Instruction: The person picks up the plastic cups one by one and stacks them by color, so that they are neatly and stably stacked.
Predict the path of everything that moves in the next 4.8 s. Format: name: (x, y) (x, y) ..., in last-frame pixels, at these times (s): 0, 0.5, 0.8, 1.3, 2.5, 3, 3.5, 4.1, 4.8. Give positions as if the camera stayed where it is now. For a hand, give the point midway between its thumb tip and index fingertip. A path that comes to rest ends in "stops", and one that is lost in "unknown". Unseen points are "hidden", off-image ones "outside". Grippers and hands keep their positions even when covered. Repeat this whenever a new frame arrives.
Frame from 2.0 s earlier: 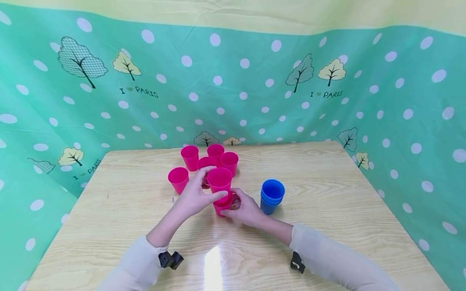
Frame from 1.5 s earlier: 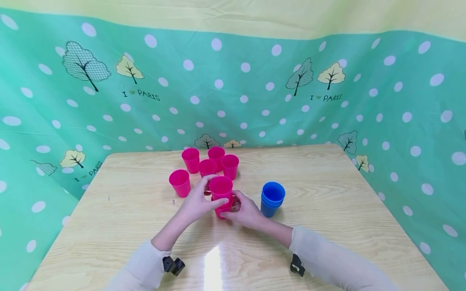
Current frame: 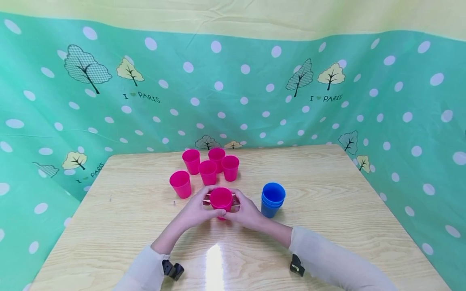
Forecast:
left hand: (220, 200) (205, 198) (194, 192) (173, 188) (173, 182) (178, 182) (178, 179) (180, 178) (186, 176)

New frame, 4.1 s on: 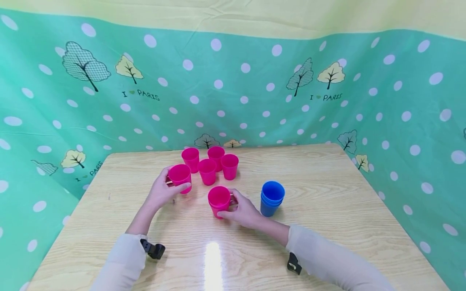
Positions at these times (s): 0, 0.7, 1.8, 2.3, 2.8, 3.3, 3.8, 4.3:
pink plastic cup: (181, 179) (186, 176) (198, 175) (202, 176) (205, 177) (208, 179) (213, 183) (218, 186)
left hand: (180, 176) (186, 175) (198, 173) (202, 175) (204, 176) (208, 177) (213, 180) (218, 186)

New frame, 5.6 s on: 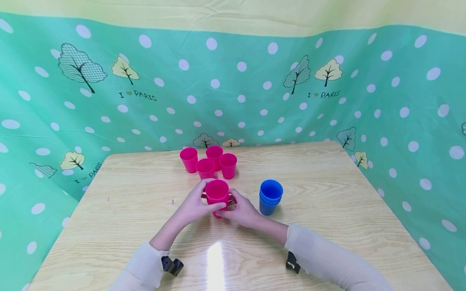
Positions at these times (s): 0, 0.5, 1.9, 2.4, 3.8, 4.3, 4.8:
left hand: (218, 194) (219, 196) (206, 185) (194, 174) (205, 168) (203, 167) (202, 163)

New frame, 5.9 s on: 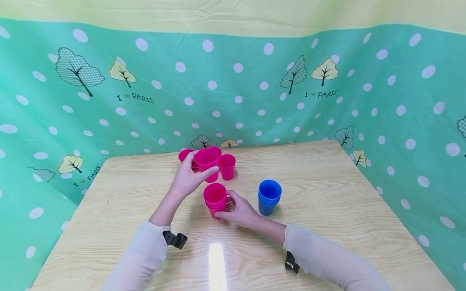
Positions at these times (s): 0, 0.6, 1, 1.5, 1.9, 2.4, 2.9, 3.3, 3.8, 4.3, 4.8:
pink plastic cup: (208, 164) (208, 165) (210, 168) (211, 173) (212, 176) (214, 180) (214, 185) (214, 189) (215, 193) stops
left hand: (207, 162) (209, 163) (211, 165) (212, 171) (213, 175) (214, 179) (213, 183) (215, 187) (215, 192) stops

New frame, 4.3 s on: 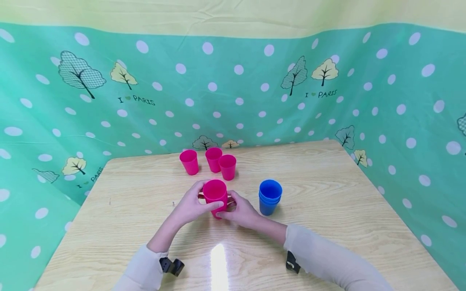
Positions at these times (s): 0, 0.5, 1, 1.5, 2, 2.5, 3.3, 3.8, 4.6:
left hand: (216, 194) (216, 194) (215, 194) (212, 193) (206, 189) (191, 174) (181, 161) (184, 160) (186, 159)

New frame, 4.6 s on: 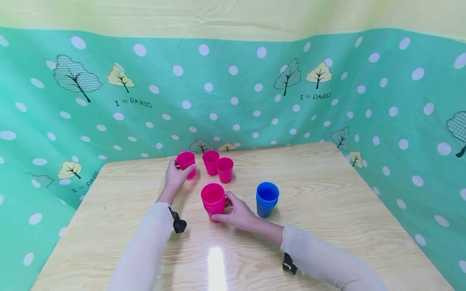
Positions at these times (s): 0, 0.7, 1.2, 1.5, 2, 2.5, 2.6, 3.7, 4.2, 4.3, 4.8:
pink plastic cup: (187, 165) (189, 165) (191, 163) (190, 163) (191, 160) (194, 159) (195, 160) (204, 167) (204, 170) (205, 171) (207, 172)
left hand: (183, 162) (186, 162) (188, 161) (188, 161) (189, 159) (193, 159) (193, 159) (202, 168) (204, 170) stops

